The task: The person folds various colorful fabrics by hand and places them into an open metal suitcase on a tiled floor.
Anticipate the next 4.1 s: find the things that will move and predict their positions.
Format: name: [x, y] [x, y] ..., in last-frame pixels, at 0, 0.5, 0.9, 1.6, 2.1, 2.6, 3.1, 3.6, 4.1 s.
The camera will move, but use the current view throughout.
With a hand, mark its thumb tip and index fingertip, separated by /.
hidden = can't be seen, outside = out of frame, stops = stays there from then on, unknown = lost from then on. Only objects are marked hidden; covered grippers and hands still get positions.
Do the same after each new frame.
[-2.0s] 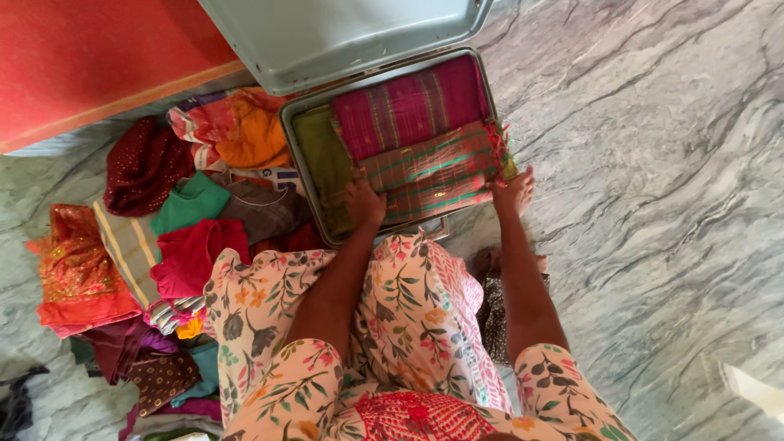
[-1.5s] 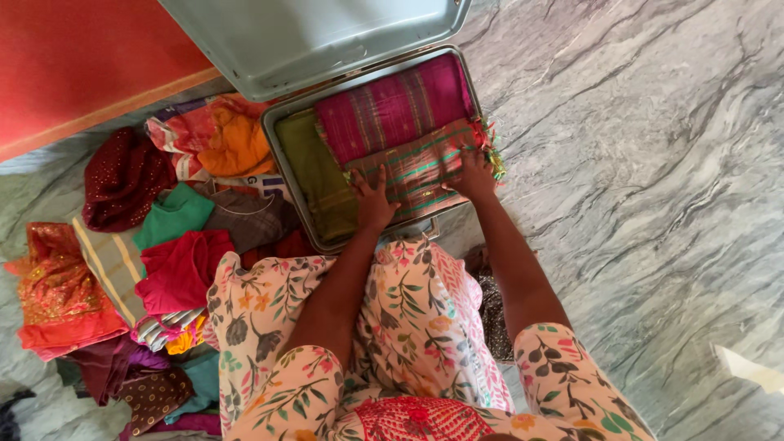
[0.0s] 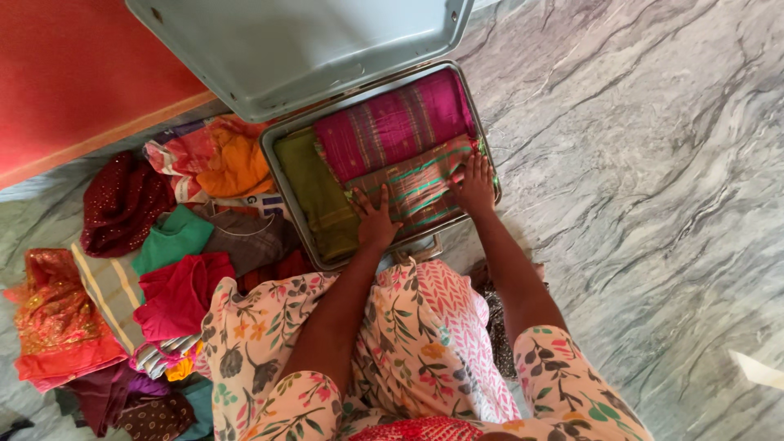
salmon fabric with green stripes: [418, 191] [415, 194] [418, 190] [420, 191] [402, 174] stops
grey fabric with yellow stripes and pink tassels: [113, 292] [113, 292] [113, 292] [113, 292] [113, 292] [113, 292] [113, 292] [113, 292] [74, 282]
left hand: [404, 225]/[381, 180] [401, 231]/[380, 181] [406, 228]/[385, 176] [404, 237]/[395, 180] [434, 166]/[418, 133] [334, 270]/[286, 244] [242, 291]/[229, 277] [115, 320]/[107, 313] [121, 301]/[124, 301]
right hand: [439, 178]/[471, 144] [436, 196]/[468, 152] [442, 203]/[464, 147] [444, 206]/[450, 150] [487, 231]/[479, 216] [477, 183]/[483, 171] [395, 198]/[404, 174] [247, 352]/[237, 325] [251, 355]/[239, 336]

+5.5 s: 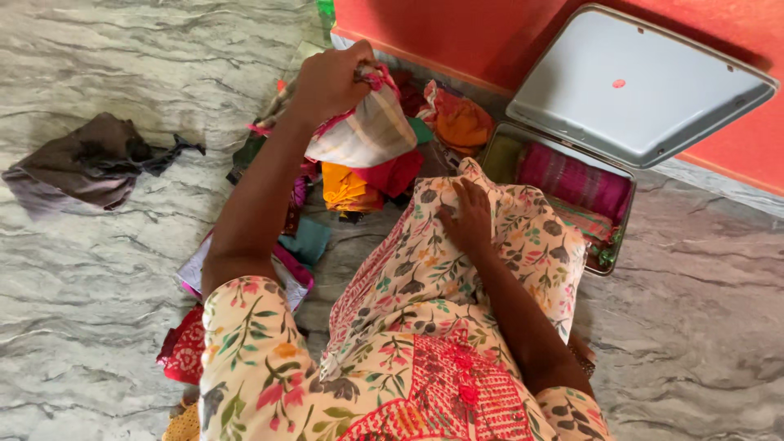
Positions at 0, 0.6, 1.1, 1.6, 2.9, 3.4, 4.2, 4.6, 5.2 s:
grey fabric with yellow stripes and pink tassels: [360, 126] [437, 195] [530, 214] [503, 274] [520, 251] [503, 250] [494, 259] [492, 256] [499, 264]
left hand: [369, 81]/[367, 60] [422, 160]/[434, 133] [430, 185]/[424, 177] [371, 273]/[389, 263] [488, 154]/[501, 140] [489, 135]/[491, 133] [462, 268]/[472, 212] [446, 266]/[463, 210] [440, 262]/[461, 227]
right hand: [441, 208]/[456, 182] [495, 230]/[514, 182] [591, 270]/[599, 255] [527, 366]/[533, 338] [654, 242]/[656, 230] [601, 202]/[605, 201] [524, 288]/[558, 257] [527, 301]/[554, 264] [543, 353]/[539, 324]

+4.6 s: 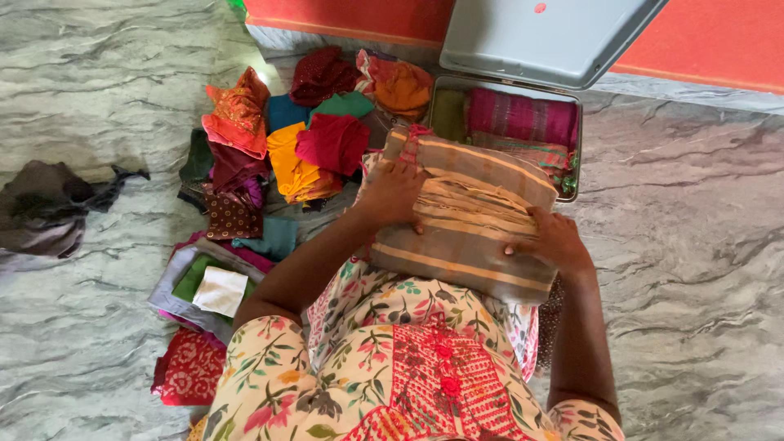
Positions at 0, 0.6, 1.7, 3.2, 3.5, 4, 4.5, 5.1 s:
grey fabric with yellow stripes and pink tassels: [463, 214] [468, 221] [469, 239] [467, 245] [472, 244] [470, 246] [470, 252] [464, 255]
left hand: [420, 233]/[426, 175] [413, 231]/[425, 192] [411, 259]/[422, 235] [388, 295]/[400, 269] [405, 272]/[429, 248] [345, 294]/[378, 265] [364, 304]/[403, 283] [381, 289]/[405, 278]
right hand: [507, 251]/[527, 209] [526, 298]/[517, 271] [546, 371]/[518, 343] [542, 378]/[520, 357] [548, 375]/[528, 360] [544, 379]/[529, 359] [567, 400]/[542, 371] [548, 303]/[530, 291]

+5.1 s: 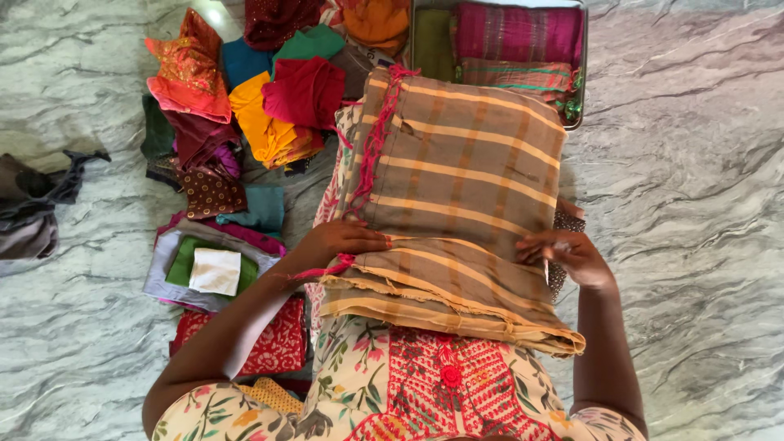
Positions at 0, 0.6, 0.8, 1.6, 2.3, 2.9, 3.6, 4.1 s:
grey fabric with yellow stripes and pink tassels: [451, 211] [448, 209] [452, 210] [453, 152] [453, 162] [452, 163] [462, 152] [457, 169]
left hand: [364, 263]/[388, 246] [359, 272]/[383, 250] [360, 265]/[379, 246] [354, 142]/[367, 146] [361, 194]/[360, 181] [375, 175]/[347, 130] [381, 136]/[345, 86] [412, 198]/[426, 171]
right hand: [544, 250]/[525, 238] [518, 310]/[507, 260] [530, 301]/[513, 268] [556, 167]/[531, 172] [537, 222]/[537, 209] [548, 186]/[545, 174] [559, 165]/[589, 142] [503, 207]/[497, 181]

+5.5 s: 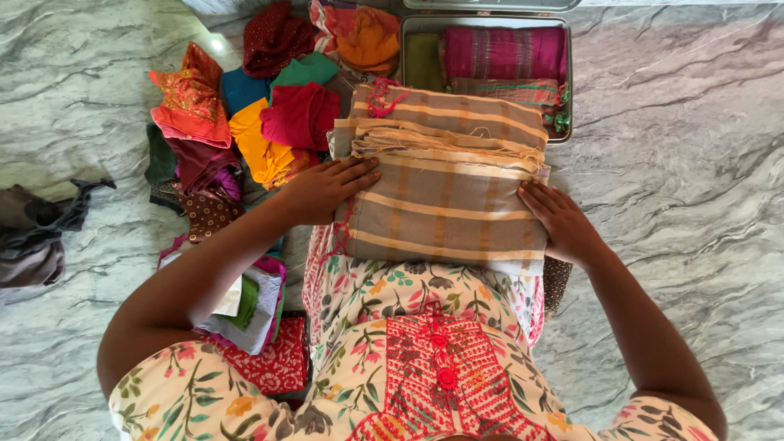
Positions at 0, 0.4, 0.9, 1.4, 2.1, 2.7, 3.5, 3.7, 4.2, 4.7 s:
grey fabric with yellow stripes and pink tassels: [441, 181] [448, 174] [443, 210] [448, 179] [442, 169] [447, 171] [450, 168] [444, 165] [443, 172] [454, 141]
left hand: [340, 211]/[377, 174] [350, 202]/[385, 178] [336, 234]/[354, 222] [332, 173]/[344, 166] [331, 164]/[314, 144] [432, 172]/[422, 128] [429, 135]/[418, 91] [415, 131]/[404, 100] [393, 147]/[396, 116] [375, 155]/[370, 127]
right hand: [529, 241]/[519, 190] [524, 221]/[520, 187] [542, 264]/[525, 242] [546, 207]/[533, 200] [557, 190]/[563, 183] [474, 176]/[499, 140] [497, 142]/[515, 110] [502, 142]/[511, 125] [514, 167]/[517, 146] [557, 179]/[565, 153]

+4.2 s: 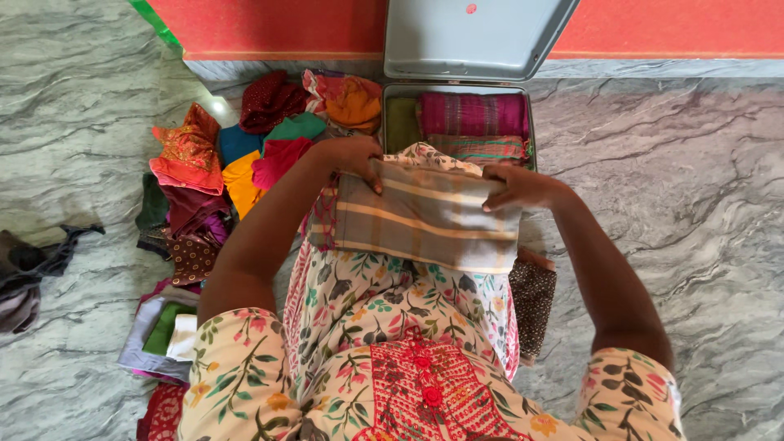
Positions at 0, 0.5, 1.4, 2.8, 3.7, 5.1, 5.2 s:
grey fabric with yellow stripes and pink tassels: [421, 214] [427, 184] [400, 211] [413, 208] stops
left hand: [375, 192]/[378, 165] [357, 195]/[352, 170] [358, 230]/[353, 209] [360, 202]/[327, 166] [412, 202]/[392, 165] [399, 213]/[382, 175] [395, 214]/[376, 177]
right hand: [485, 210]/[486, 192] [520, 218]/[524, 195] [486, 241]/[497, 220] [471, 196]/[495, 166] [436, 193]/[457, 164] [421, 208]/[440, 173] [429, 207]/[450, 172]

